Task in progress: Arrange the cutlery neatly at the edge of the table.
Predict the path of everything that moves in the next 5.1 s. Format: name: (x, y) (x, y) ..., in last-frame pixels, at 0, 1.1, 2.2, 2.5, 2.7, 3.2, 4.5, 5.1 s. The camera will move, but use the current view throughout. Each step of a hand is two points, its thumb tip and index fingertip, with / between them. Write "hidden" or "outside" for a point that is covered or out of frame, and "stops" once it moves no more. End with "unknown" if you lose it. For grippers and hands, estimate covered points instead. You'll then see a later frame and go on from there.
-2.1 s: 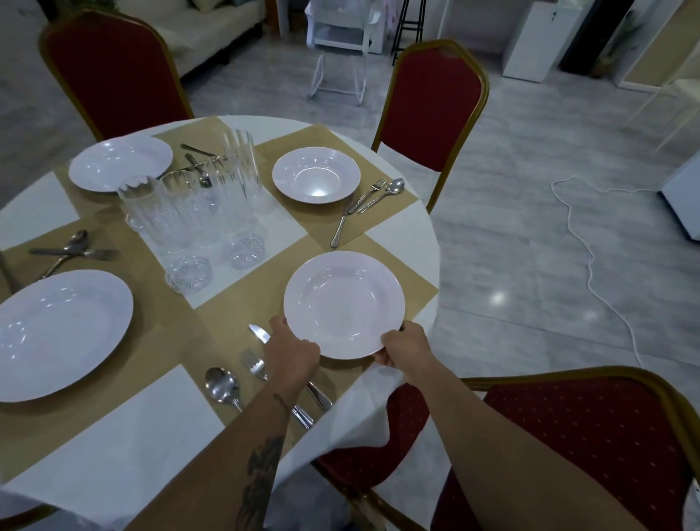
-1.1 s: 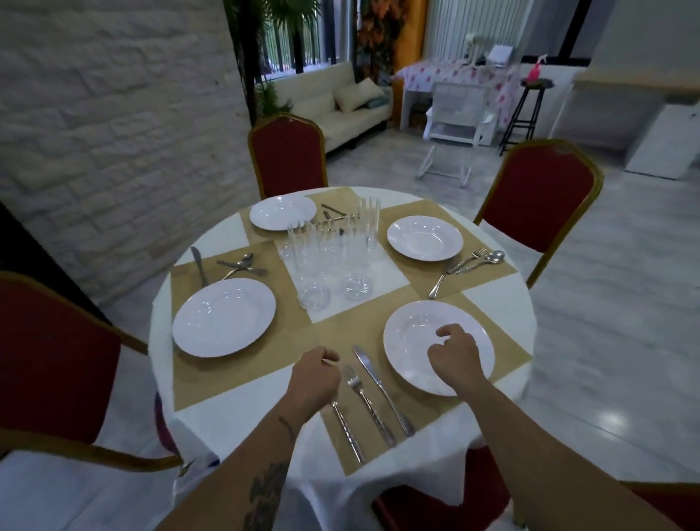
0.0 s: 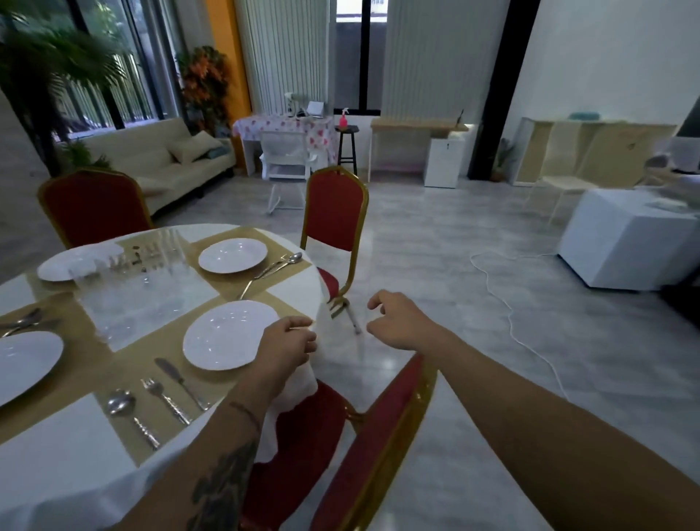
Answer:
white plate: (233, 255) (233, 255) (233, 255) (235, 257) (238, 254) (245, 247) (248, 239) (248, 239)
silver table knife: (255, 281) (255, 281) (255, 281) (255, 281) (258, 280) (261, 277) (253, 271) (257, 267)
left hand: (308, 338)/(312, 326) (359, 256)/(355, 254) (274, 271)/(258, 272) (268, 270)/(254, 273) (265, 270)/(251, 272) (269, 274)/(251, 273) (259, 273)/(251, 273) (267, 275)/(265, 276)
right hand: (374, 323)/(370, 305) (410, 237)/(403, 232) (275, 236)/(271, 238) (262, 238)/(257, 249) (261, 235)/(257, 242) (270, 227)/(269, 231) (282, 254)/(274, 255) (278, 250)/(273, 251)

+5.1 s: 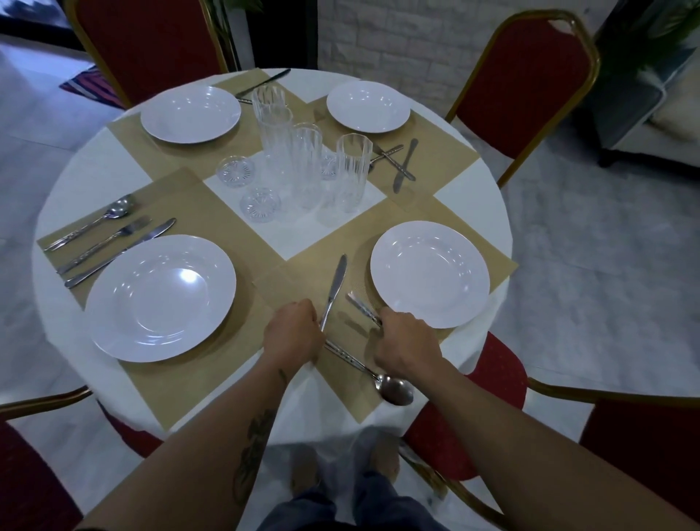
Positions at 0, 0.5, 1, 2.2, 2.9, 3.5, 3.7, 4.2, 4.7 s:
silver table knife: (329, 303) (333, 304) (333, 304) (333, 304) (348, 309) (371, 316) stops
silver fork: (374, 319) (352, 333) (332, 333) (305, 330) (325, 313) (361, 342) stops
silver spoon: (371, 373) (371, 373) (371, 373) (349, 359) (344, 381) (346, 380) (341, 372) (344, 368) (350, 372)
left hand: (310, 324)/(313, 322) (311, 314)/(323, 316) (310, 336)/(317, 349) (314, 368)/(304, 330) (335, 345)/(322, 313) (352, 351)/(359, 341) (345, 376)/(356, 367) (350, 373)/(357, 370) (368, 372)/(371, 366)
right hand: (386, 339)/(384, 329) (369, 335)/(372, 331) (366, 339)/(358, 316) (362, 369)/(373, 379) (376, 338)/(377, 333) (381, 346)/(381, 343) (378, 358)/(376, 348) (413, 341)/(408, 341) (407, 351)/(409, 352)

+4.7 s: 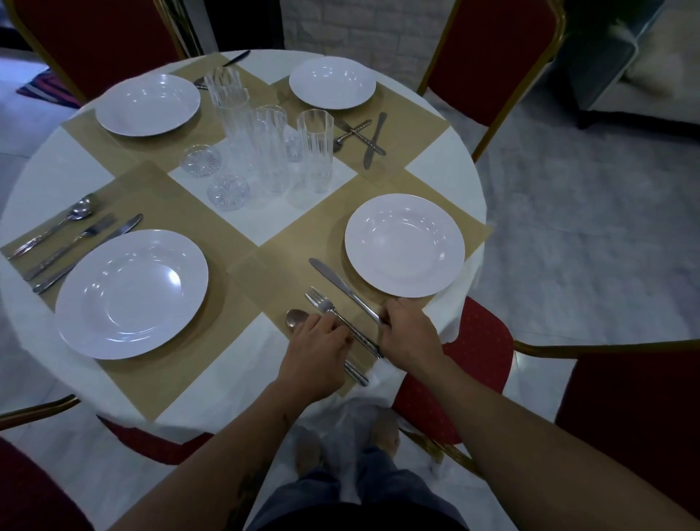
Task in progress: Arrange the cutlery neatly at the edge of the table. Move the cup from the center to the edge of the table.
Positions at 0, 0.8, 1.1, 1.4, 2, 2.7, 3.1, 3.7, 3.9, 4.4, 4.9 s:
silver spoon: (330, 349) (330, 349) (328, 348) (324, 343) (322, 345) (312, 339) stops
tall clear glass: (316, 150) (316, 150) (316, 150) (316, 150) (316, 150) (316, 150) (316, 150) (318, 148) (321, 150) (278, 200) (253, 233)
round glass coaster: (229, 192) (229, 192) (229, 192) (229, 192) (229, 192) (229, 192) (229, 192) (231, 189) (242, 204) (266, 265) (260, 266)
left hand: (346, 347)/(349, 341) (350, 359)/(351, 350) (338, 361)/(344, 356) (330, 356)/(338, 351) (329, 358)/(338, 350) (238, 219)/(241, 203) (251, 208)/(199, 186) (246, 193)/(209, 169) (256, 209)/(215, 184) (283, 271)/(242, 241) (277, 271)/(242, 245)
right hand: (385, 323)/(386, 324) (387, 328)/(388, 327) (387, 328)/(387, 328) (388, 329)/(388, 328) (364, 343)/(363, 338) (326, 212)/(328, 190) (314, 164)/(348, 137) (307, 159)/(329, 134) (311, 158)/(327, 140) (270, 218)/(285, 190) (245, 251)/(260, 221)

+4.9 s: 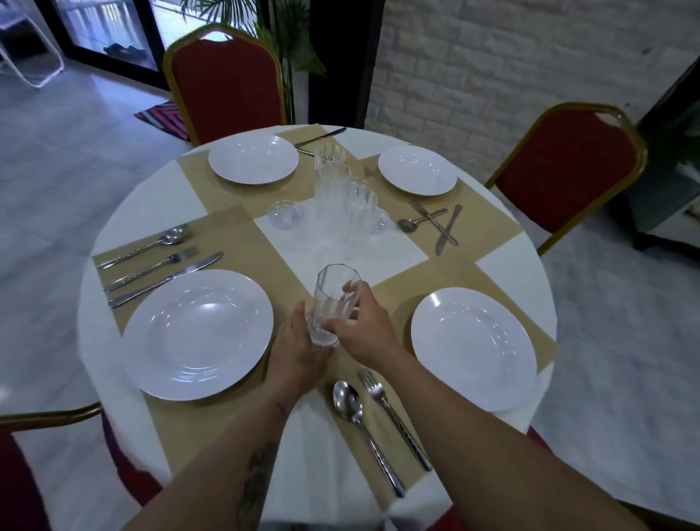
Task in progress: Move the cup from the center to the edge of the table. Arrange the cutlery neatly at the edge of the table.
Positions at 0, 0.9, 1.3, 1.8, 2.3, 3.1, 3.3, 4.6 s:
left hand: (338, 342)/(308, 306) (336, 387)/(336, 378) (330, 393)/(334, 382) (422, 381)/(436, 374) outside outside outside (511, 230)/(498, 228)
right hand: (321, 321)/(340, 292) (405, 434)/(409, 430) (412, 439)/(409, 430) (498, 457)/(490, 436) outside outside outside (540, 203)/(513, 195)

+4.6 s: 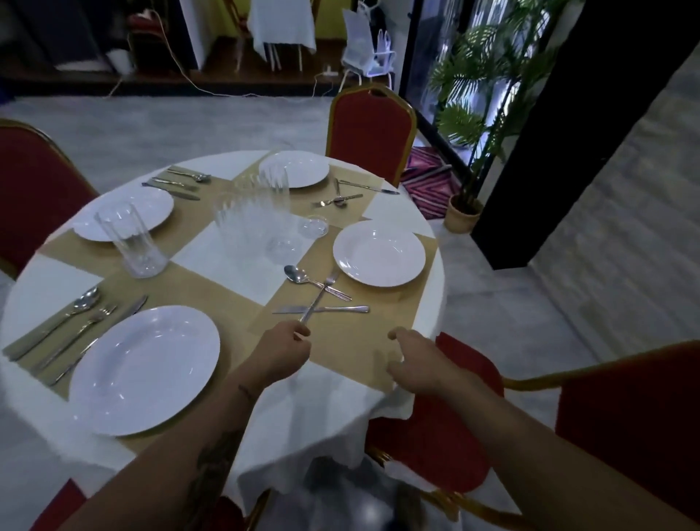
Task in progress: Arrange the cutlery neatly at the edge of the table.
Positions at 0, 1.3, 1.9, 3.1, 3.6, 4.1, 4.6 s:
silver fork: (317, 300) (286, 299) (300, 337) (367, 340) stops
silver spoon: (314, 282) (308, 284) (346, 354) (348, 361) stops
silver table knife: (323, 310) (323, 310) (323, 310) (323, 310) (313, 319) (345, 322) (352, 324)
left hand: (303, 340)/(311, 333) (295, 329)/(299, 321) (322, 366)/(320, 362) (358, 374)/(356, 362) (361, 368)/(358, 348) (369, 351)/(363, 343) (367, 351)/(361, 346)
right hand: (386, 363)/(390, 334) (328, 296)/(325, 282) (372, 356)/(369, 362) (370, 333)/(369, 340) (356, 312)/(352, 309) (393, 328)/(394, 323) (393, 334)/(389, 329)

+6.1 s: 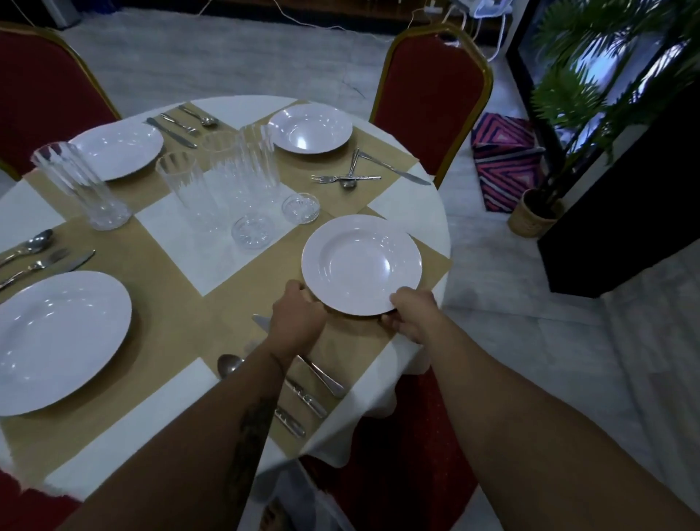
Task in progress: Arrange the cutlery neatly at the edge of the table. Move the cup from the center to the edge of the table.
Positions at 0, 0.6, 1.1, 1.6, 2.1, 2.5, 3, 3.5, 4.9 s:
white plate: (361, 264) (358, 292) (352, 294) stops
tall clear glass: (260, 163) (260, 163) (260, 163) (260, 163) (256, 158) (258, 158) (198, 216) (145, 288) (117, 348)
round glass coaster: (253, 231) (253, 231) (253, 231) (250, 227) (249, 226) (222, 256) (200, 316) (191, 323) (138, 387)
left hand: (316, 304)/(307, 288) (315, 322)/(300, 306) (269, 284)/(263, 267) (262, 238)/(234, 222) (261, 238)/(239, 209) (238, 270)/(214, 235) (220, 332)/(180, 296) (216, 318)/(172, 294) (268, 397)/(274, 365)
right hand: (396, 302)/(391, 291) (414, 326)/(405, 318) (359, 245)/(363, 223) (242, 186)/(269, 164) (258, 168)/(270, 149) (256, 163)/(279, 150) (208, 228)/(236, 207) (174, 310)/(188, 274) (382, 369)/(396, 319)

